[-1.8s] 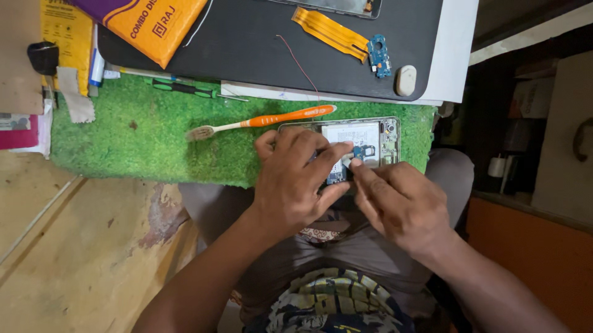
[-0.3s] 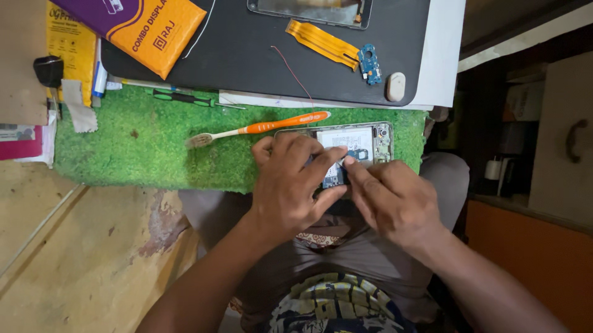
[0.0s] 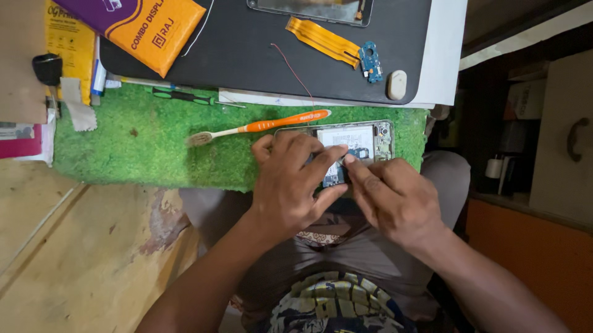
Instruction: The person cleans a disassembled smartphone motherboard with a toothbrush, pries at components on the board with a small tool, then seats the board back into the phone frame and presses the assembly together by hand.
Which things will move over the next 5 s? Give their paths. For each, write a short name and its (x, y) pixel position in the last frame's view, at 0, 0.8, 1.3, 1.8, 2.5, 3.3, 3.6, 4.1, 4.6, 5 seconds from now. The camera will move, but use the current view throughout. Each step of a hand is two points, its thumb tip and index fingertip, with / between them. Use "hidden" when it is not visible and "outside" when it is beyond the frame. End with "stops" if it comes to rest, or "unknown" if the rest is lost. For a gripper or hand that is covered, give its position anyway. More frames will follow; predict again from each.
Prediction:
small flat metal pry blade: (342, 162) (343, 160) (345, 161) (347, 160) (344, 162) (356, 163) (361, 147) (368, 119) (357, 112) (364, 112)
left hand: (345, 192)/(346, 149) (343, 192)/(347, 148) (343, 192)/(346, 148) (346, 193)/(347, 147) (350, 192)/(345, 144) (358, 196)/(350, 159) (333, 169)/(325, 169) (312, 136)/(295, 139) (308, 137)/(285, 126) (317, 180)/(293, 114)
right hand: (354, 180)/(350, 158) (355, 177)/(351, 158) (354, 177)/(352, 157) (359, 171)/(357, 154) (355, 170)/(352, 154) (374, 178)/(370, 163) (406, 154)/(400, 145) (390, 118)/(395, 115) (371, 113)/(376, 97) (353, 180)/(367, 106)

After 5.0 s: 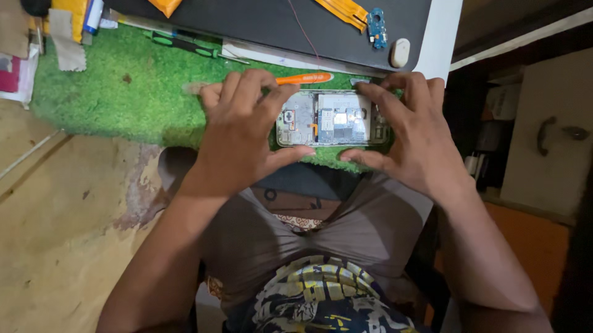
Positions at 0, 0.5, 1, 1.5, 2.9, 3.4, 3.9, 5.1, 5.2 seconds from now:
open smartphone frame with battery: (333, 118) (328, 132) (338, 125) (326, 131) (315, 110) (315, 110) (315, 110) (326, 128) (326, 127)
blue smartphone motherboard: (343, 124) (343, 124) (341, 142) (296, 94) (337, 130) (359, 138) (345, 126) (296, 107) (297, 106)
left hand: (310, 159)/(293, 88) (308, 163)/(310, 95) (329, 167)/(342, 131) (279, 103)/(273, 96) (318, 130)/(315, 112) (324, 142)/(329, 128) (320, 139)/(319, 119) (281, 109)/(276, 104) (282, 110)/(275, 109)
right hand: (344, 163)/(364, 90) (359, 171)/(364, 118) (382, 139)/(377, 113) (375, 137)/(375, 112) (361, 158)/(369, 135) (371, 156)/(370, 160) (373, 128)/(384, 141) (336, 173)/(351, 107) (336, 173)/(350, 107)

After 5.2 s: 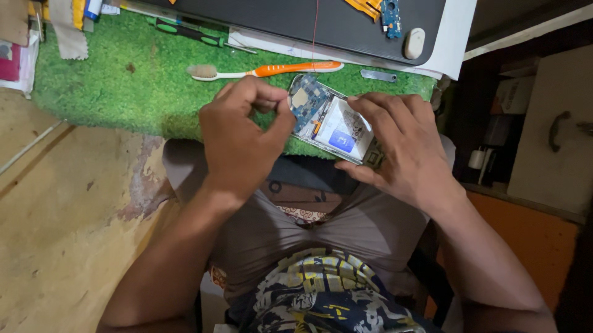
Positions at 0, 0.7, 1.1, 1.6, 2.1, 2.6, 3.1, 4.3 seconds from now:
open smartphone frame with battery: (334, 120) (333, 121) (334, 119) (336, 116) (340, 112) (362, 167) (365, 170) (379, 181)
blue smartphone motherboard: (307, 100) (307, 102) (308, 104) (308, 98) (327, 85) (366, 137) (370, 146) hidden
left hand: (288, 102)/(280, 100) (288, 98)/(282, 99) (296, 110)/(289, 109) (305, 108)/(288, 80) (334, 133)/(338, 108) (350, 174)/(362, 137) (357, 178)/(364, 137) (360, 199)/(354, 169)

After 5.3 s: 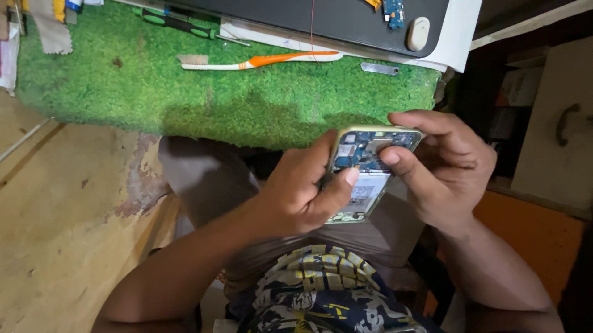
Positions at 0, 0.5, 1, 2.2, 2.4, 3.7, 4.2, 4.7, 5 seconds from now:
open smartphone frame with battery: (368, 174) (361, 171) (345, 138) (322, 107) (323, 108) (320, 109) (321, 113) (318, 117) (318, 117)
blue smartphone motherboard: (373, 152) (366, 140) (343, 105) (285, 94) (285, 97) (272, 99) stops
small blue charging board: (394, 11) (394, 11) (394, 11) (394, 11) (394, 11) (406, 87) (376, 112) stops
left hand: (357, 175)/(366, 137) (351, 162)/(360, 129) (327, 129)/(342, 112) (301, 97)/(273, 65) (320, 117)/(263, 63) (338, 139)/(331, 129) (353, 149)/(346, 125) (344, 148)/(363, 118) (345, 144)/(366, 121)
right hand: (389, 152)/(402, 126) (392, 137)/(388, 123) (392, 130)/(384, 94) (357, 161)/(403, 75) (357, 160)/(392, 81) (438, 89)/(452, 80) (379, 144)/(376, 130) (376, 156)/(370, 135) (400, 125)/(397, 116)

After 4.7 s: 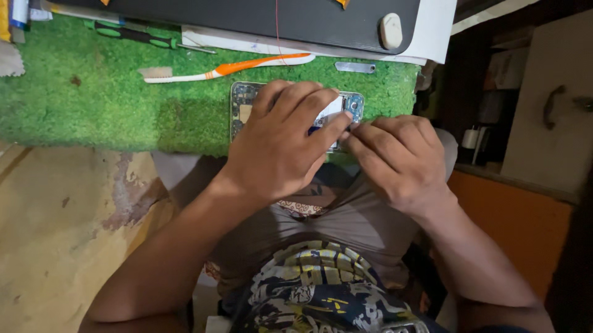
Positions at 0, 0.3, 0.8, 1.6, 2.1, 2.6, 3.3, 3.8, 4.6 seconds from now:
left hand: (329, 146)/(345, 115) (329, 142)/(348, 117) (319, 144)/(342, 108) (319, 142)/(345, 103) (316, 145)/(341, 106) (317, 146)/(340, 107) (316, 149)/(338, 112) stops
right hand: (362, 153)/(353, 132) (385, 119)/(381, 110) (352, 137)/(365, 96) (347, 134)/(363, 95) (349, 136)/(357, 93) (352, 139)/(363, 94) (343, 134)/(353, 98) (342, 135)/(348, 100) (351, 130)/(351, 101)

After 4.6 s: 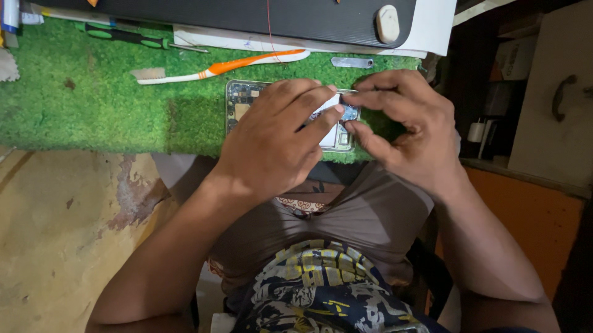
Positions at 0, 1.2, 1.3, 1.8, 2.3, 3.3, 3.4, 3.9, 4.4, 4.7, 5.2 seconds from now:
left hand: (318, 146)/(339, 111) (326, 138)/(336, 122) (325, 139)/(338, 121) (327, 141)/(336, 122) (321, 139)/(335, 121) (325, 147)/(331, 124) (322, 148)/(330, 124) (324, 151)/(330, 127) (327, 152)/(332, 126) stops
right hand: (352, 127)/(352, 98) (355, 127)/(356, 100) (355, 127)/(356, 99) (356, 128)/(356, 99) (356, 129)/(355, 99) (359, 132)/(349, 125) (354, 134)/(350, 125) (357, 139)/(354, 126) (363, 142)/(355, 128) (367, 127)/(358, 112) (365, 125)/(354, 111)

